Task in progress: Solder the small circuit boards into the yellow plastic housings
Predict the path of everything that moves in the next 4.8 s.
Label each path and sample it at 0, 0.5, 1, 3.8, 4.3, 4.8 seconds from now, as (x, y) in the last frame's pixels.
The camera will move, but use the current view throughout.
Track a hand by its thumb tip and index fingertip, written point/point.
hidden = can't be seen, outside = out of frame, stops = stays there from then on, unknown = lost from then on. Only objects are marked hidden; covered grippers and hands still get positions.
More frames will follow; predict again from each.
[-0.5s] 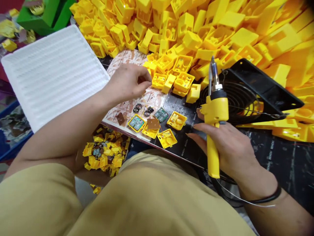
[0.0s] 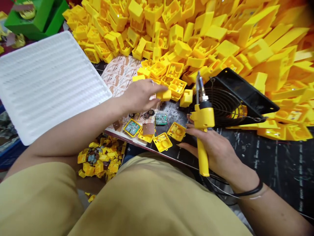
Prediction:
yellow soldering iron: (203, 121) (183, 96) (175, 94) hidden (209, 126) (205, 125)
small yellow plastic housing: (164, 95) (165, 107) (165, 107) (164, 111) stops
left hand: (159, 100)/(167, 92) (138, 92)/(143, 92) (145, 97)/(144, 97) (153, 94)/(154, 92) (150, 107)/(150, 109) (156, 104)/(158, 104)
right hand: (182, 143)/(186, 131) (173, 117)/(170, 109) (166, 114)/(166, 104) unknown

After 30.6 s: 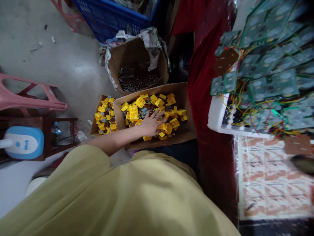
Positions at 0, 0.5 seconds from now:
left hand: (160, 131)/(166, 123) (153, 137)/(156, 135)

